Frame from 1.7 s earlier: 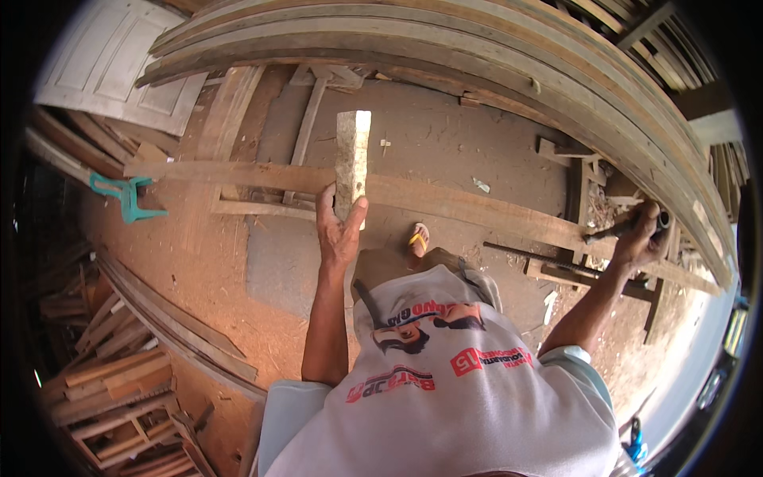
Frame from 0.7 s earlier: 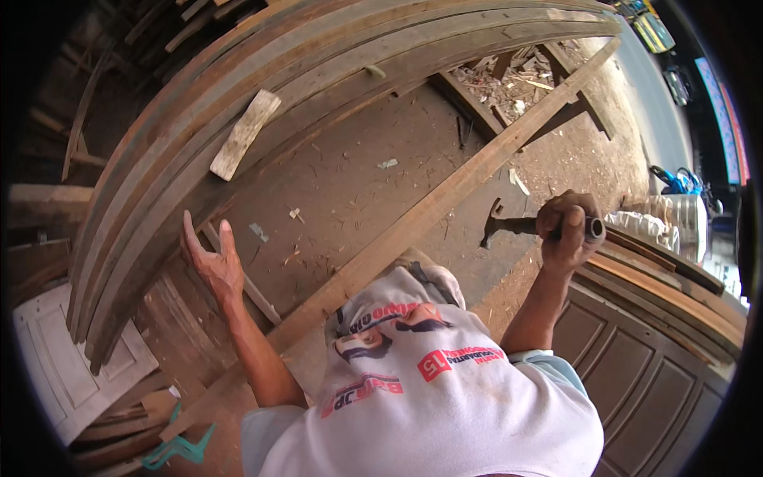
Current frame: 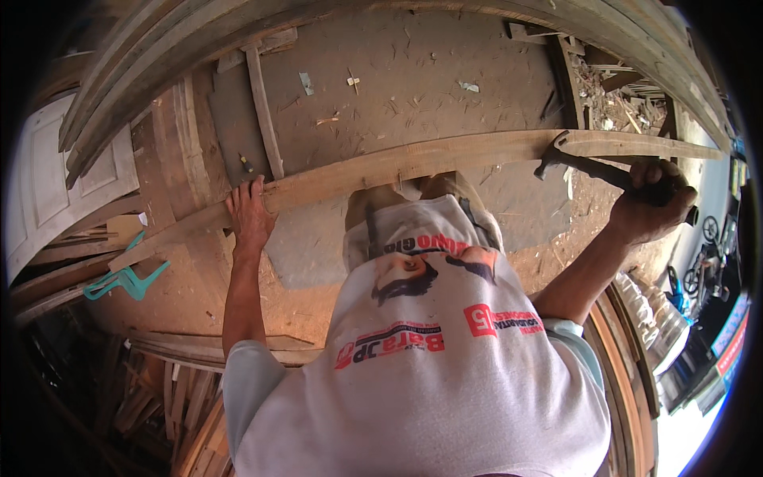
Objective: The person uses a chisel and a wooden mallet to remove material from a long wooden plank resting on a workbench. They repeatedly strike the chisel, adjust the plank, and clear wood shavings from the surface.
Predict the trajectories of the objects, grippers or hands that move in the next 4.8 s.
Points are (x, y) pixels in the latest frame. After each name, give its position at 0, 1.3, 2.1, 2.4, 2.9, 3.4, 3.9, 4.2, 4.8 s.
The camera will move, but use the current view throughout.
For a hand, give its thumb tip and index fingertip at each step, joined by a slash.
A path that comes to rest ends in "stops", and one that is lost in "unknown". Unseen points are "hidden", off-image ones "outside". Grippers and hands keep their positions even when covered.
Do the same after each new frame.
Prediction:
claw hammer with black handle: (602, 172) (523, 238) (593, 174) (618, 186) (634, 182) (636, 195) (615, 234) (603, 201) (599, 207)
left hand: (272, 213)/(260, 175) (356, 189)/(355, 152) (367, 198)/(359, 161) (367, 198)/(356, 162) (362, 196)/(353, 160) (359, 176)/(343, 127) (475, 196)/(482, 163) (437, 160)/(433, 119) outside
right hand: (691, 196)/(666, 167) (484, 241)/(504, 218) (622, 162)/(602, 146) (659, 204)/(644, 199) (707, 203)/(695, 198) (717, 250)/(713, 229) (687, 312)/(682, 283) (647, 245)/(627, 209) (619, 244)/(607, 213)

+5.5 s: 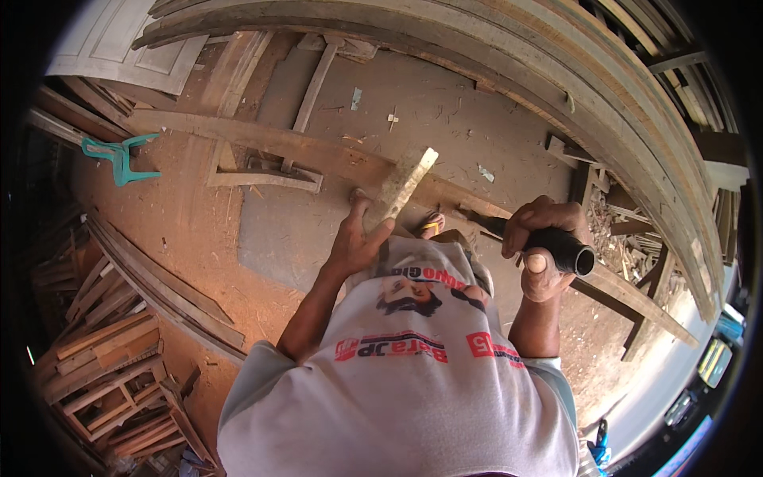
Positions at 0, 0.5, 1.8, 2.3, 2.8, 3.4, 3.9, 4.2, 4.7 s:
claw hammer with black handle: (501, 228) (330, 162) (356, 120) (392, 137) (350, 141) (403, 166) (530, 255) (544, 268) (561, 267)
small pale wooden block: (403, 188) (369, 159) (378, 163) (383, 160) (391, 177) (388, 177) (421, 173) (476, 153) (450, 109)
left hand: (389, 217)/(378, 201) (369, 187)/(380, 196) (376, 183)/(377, 200) (374, 185)/(378, 198) (379, 199)/(381, 212) (378, 198)/(380, 210) (406, 185)/(416, 205) (464, 186)/(434, 167) (428, 137)/(410, 107)
right hand: (530, 255)/(534, 219) (296, 104)/(328, 94) (373, 39)/(391, 55) (472, 75)/(476, 85) (363, 88)/(387, 96) (503, 151)/(487, 137) (622, 312)/(605, 281) (595, 312)/(584, 282) (626, 298)/(617, 283)

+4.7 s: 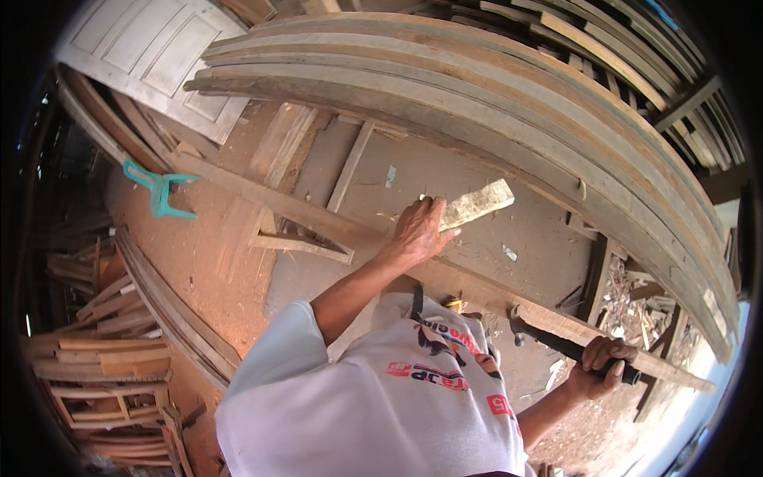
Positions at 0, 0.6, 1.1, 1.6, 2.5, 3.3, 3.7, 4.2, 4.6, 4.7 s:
claw hammer with black handle: (563, 346) (569, 360) (612, 392) (607, 369) (587, 403) (556, 335) (520, 331) (534, 326) (548, 301) (541, 307)
small pale wooden block: (473, 205) (470, 117) stops
long wooden plank: (435, 273) (435, 273) (435, 273) (452, 298) (447, 279) (427, 258) (445, 247) (437, 242) stops
left hand: (454, 231)/(439, 203) (413, 233)/(413, 201) (369, 250)/(364, 232) (365, 267)/(356, 231) (506, 319)/(509, 294) (371, 255)/(371, 226) (384, 239)/(380, 215) (374, 235)/(383, 205) (382, 249)/(384, 209) (445, 171)/(433, 137)
right hand: (620, 367)/(613, 355) (593, 378)/(585, 371) (626, 425)/(623, 415) (646, 388)/(639, 378) (626, 420)/(622, 409) (609, 304)/(597, 303) (588, 315)/(578, 301) (609, 329)/(596, 306) (598, 282)/(588, 275) (580, 286)/(574, 276)

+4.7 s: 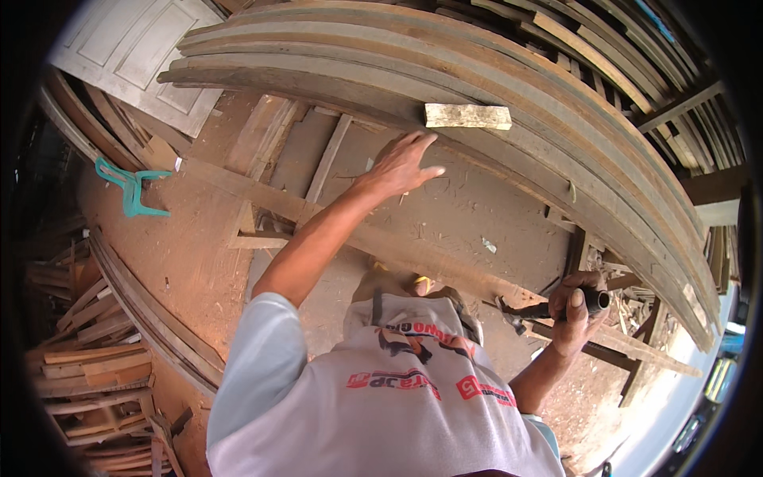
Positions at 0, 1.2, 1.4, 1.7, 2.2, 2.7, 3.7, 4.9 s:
claw hammer with black handle: (540, 311) (226, 147) (155, 137) (147, 145) (156, 145) (162, 149) (151, 149) (161, 161)
small pale wooden block: (467, 117) (202, 162) (203, 163) (205, 163) (203, 162) (201, 162) (200, 161) (195, 169)
left hand: (439, 170)/(428, 135) (208, 176)/(195, 179) (208, 175)/(198, 177) (211, 175)/(202, 175) (209, 177)/(199, 174) (206, 176)/(197, 177) (204, 172)/(195, 175) (201, 175)/(204, 184)
right hand: (579, 294)/(570, 282) (216, 114)/(245, 114) (141, 106)/(155, 103) (122, 131)/(132, 131) (117, 141)/(130, 135) (117, 147)/(127, 143) (118, 132)/(118, 129) (131, 135)/(148, 129)

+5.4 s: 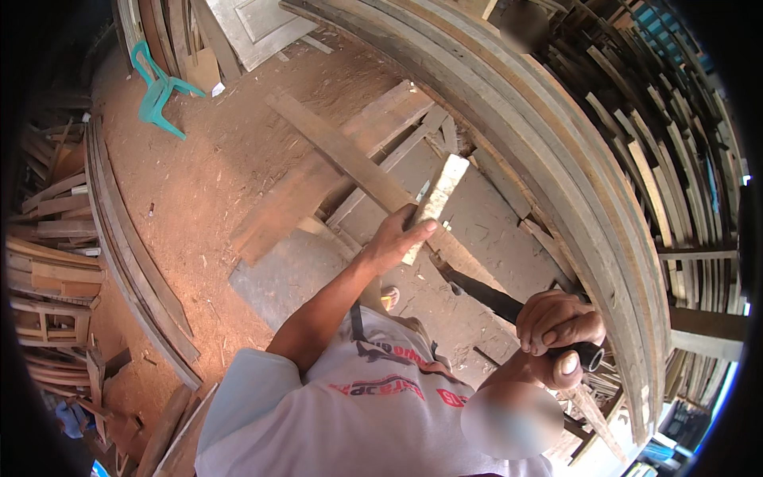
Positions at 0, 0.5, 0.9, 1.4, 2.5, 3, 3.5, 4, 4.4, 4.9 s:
claw hammer with black handle: (495, 301) (500, 368) (454, 327) (425, 350) (449, 342) (456, 339) (444, 282) (290, 76) (278, 48) (279, 37)
small pale wooden block: (435, 206) (463, 227) (390, 235) (424, 188) (523, 144) stops
long wooden plank: (479, 279) (479, 279) (479, 279) (479, 279) (468, 321) (467, 292) (442, 215) stops
left hand: (434, 224)/(429, 222) (463, 247)/(442, 221) (383, 252)/(373, 242) (404, 212)/(402, 186) (434, 279)/(471, 261) (466, 266)/(473, 247) (377, 178)/(372, 174) (290, 154)/(288, 156) (287, 163)/(285, 164) (279, 118)/(277, 126)
right hand: (568, 360)/(556, 339) (523, 358)/(519, 357) (441, 320)/(447, 325) (419, 339)/(416, 345) (448, 333)/(442, 339) (452, 331)/(448, 336) (428, 267)/(431, 277) (321, 19)/(341, 46) (257, 8)/(267, 18) (283, 2)/(291, 10)

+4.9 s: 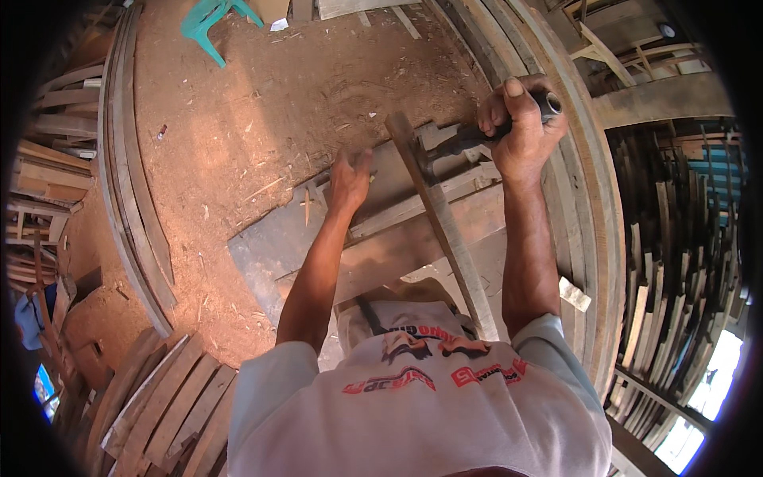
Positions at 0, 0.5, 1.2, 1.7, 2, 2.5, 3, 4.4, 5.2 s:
claw hammer with black handle: (471, 136) (455, 117) (482, 169) (520, 234) (515, 303) (467, 379) (460, 415) (407, 418) (409, 378)
long wooden plank: (475, 298) (475, 298) (475, 298) (475, 298) (475, 298) (475, 298) (485, 336) (477, 358) (454, 353)
left hand: (368, 151)/(358, 152) (395, 101)/(400, 113) (397, 98)/(399, 112) (406, 120)/(405, 109) (429, 230)/(447, 215) (433, 307)/(449, 294) (459, 292)/(472, 263) (427, 282)/(454, 281) (420, 325)/(432, 296)
right hand: (509, 86)/(506, 102) (461, 31)/(464, 52) (538, 180)/(524, 182) (591, 298)/(575, 276) (591, 374)/(578, 354) (474, 395)/(475, 396) (453, 404)/(453, 407) (406, 408)/(402, 407) (402, 362)/(401, 371)

